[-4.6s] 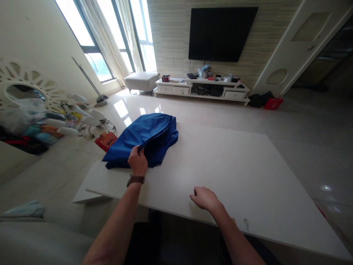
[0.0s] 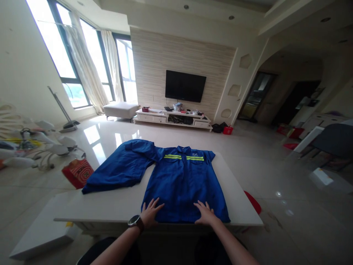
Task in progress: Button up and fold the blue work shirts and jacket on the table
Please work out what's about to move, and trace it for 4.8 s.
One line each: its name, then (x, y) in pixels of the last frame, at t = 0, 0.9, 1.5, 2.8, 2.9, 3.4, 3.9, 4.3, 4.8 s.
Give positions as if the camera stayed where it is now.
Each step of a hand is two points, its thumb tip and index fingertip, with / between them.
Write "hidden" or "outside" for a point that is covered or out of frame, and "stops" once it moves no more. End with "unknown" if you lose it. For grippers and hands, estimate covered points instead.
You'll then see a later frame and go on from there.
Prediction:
left hand: (156, 227)/(164, 205) (171, 208)/(172, 203) (171, 212)/(172, 210) (171, 208)/(172, 212) (171, 208)/(172, 212) (171, 208)/(172, 212) (171, 208)/(172, 212) (171, 207)/(172, 212) (169, 228)/(169, 227)
right hand: (197, 227)/(193, 204) (176, 213)/(174, 208) (179, 210)/(177, 208) (179, 210)/(177, 209) (178, 210)/(177, 209) (178, 209)/(176, 209) (178, 209)/(176, 209) (178, 209)/(177, 209) (175, 226)/(177, 227)

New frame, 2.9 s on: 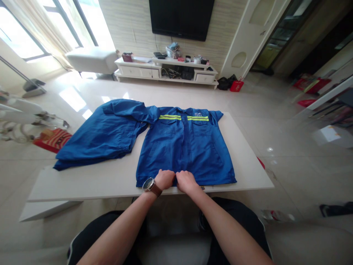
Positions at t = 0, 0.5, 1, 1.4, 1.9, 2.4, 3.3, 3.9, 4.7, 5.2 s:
blue work jacket with yellow reflective stripes: (185, 146) (184, 146) (185, 146) (184, 146) (183, 154) (184, 155) (182, 157) (181, 159) (181, 163) (176, 163)
left hand: (171, 179)/(172, 182) (171, 179)/(173, 182) (171, 179)/(173, 182) (171, 179)/(173, 182) (170, 199)/(171, 198) (169, 195)/(178, 169) (168, 195)/(176, 172) (172, 181)/(175, 172) (176, 180)/(177, 174) (178, 181)/(181, 174)
right hand: (180, 181)/(178, 179) (179, 179)/(178, 178) (180, 179)/(177, 179) (180, 180)/(178, 178) (177, 198)/(179, 197) (184, 184)/(182, 170) (187, 199)/(184, 174) (185, 178)/(186, 172) (185, 179)/(186, 173) (178, 145)/(179, 141)

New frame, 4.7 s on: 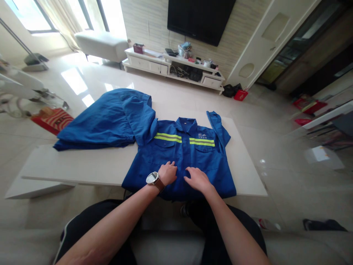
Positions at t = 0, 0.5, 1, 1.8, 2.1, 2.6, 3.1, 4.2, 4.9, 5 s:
blue work jacket with yellow reflective stripes: (182, 160) (175, 161) (176, 161) (175, 161) (175, 161) (175, 161) (175, 162) (173, 163) (179, 158) (180, 156)
left hand: (176, 177)/(177, 171) (177, 178)/(180, 172) (176, 177)/(182, 173) (175, 178)/(181, 174) (174, 177)/(181, 174) (175, 178)/(181, 175) (176, 179)/(181, 172) (177, 191)/(178, 193) (167, 181)/(173, 159) (168, 174)/(173, 155)
right hand: (185, 176)/(185, 171) (182, 143)/(183, 140) (186, 137)/(184, 133) (182, 137)/(184, 136) (183, 137)/(183, 136) (193, 134)/(193, 130) (201, 128)/(201, 125) (193, 137)/(196, 130) (195, 175)/(201, 156) (196, 170)/(201, 152)

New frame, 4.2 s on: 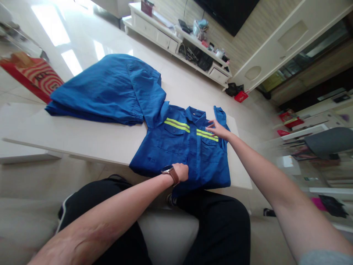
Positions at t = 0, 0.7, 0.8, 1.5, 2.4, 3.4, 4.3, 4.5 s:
blue work jacket with yellow reflective stripes: (185, 151) (187, 147) (189, 146) (191, 144) (198, 136) (209, 150) stops
left hand: (185, 178)/(184, 179) (173, 167)/(180, 147) (175, 160)/(181, 143) (170, 162)/(173, 145) (177, 173)/(183, 158) unknown
right hand: (205, 129)/(207, 123) (198, 165)/(204, 148) (198, 161)/(204, 145) (192, 168)/(197, 152) (181, 172)/(182, 161) (234, 193)/(231, 191) (231, 223)/(230, 207) (231, 222)/(230, 206)

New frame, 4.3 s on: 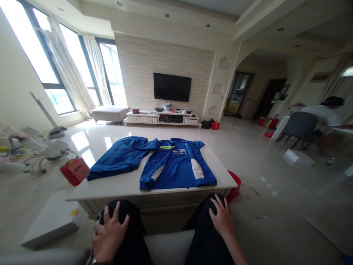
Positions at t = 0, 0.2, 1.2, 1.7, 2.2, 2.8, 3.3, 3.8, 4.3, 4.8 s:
left hand: (126, 215)/(117, 203) (125, 214)/(118, 203) (125, 214)/(117, 203) (125, 214)/(117, 203) (125, 213)/(117, 203) (124, 214)/(118, 203) (125, 213)/(118, 203) (125, 215)/(118, 203) (125, 214)/(118, 203) (133, 196)/(128, 193)
right hand: (213, 209)/(211, 199) (213, 209)/(211, 199) (213, 209)/(211, 199) (213, 209)/(211, 199) (213, 209)/(211, 199) (213, 209)/(211, 199) (213, 209)/(211, 200) (213, 209)/(211, 199) (213, 208)/(211, 199) (210, 197)/(208, 195)

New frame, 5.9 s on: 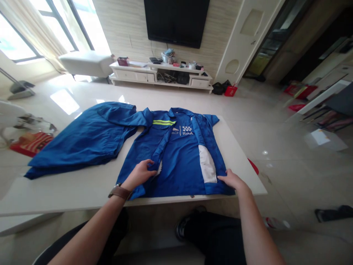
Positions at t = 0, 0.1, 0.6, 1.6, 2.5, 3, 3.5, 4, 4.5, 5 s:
blue work jacket with yellow reflective stripes: (178, 153) (177, 153) (171, 153) stops
left hand: (156, 171)/(154, 164) (164, 174)/(163, 167) (172, 192)/(173, 186) (162, 190)/(166, 178) (166, 191)/(172, 173) (167, 188)/(165, 185) (165, 185)/(165, 185) (165, 186)/(166, 185) (163, 188)/(166, 186) (164, 189)/(166, 186)

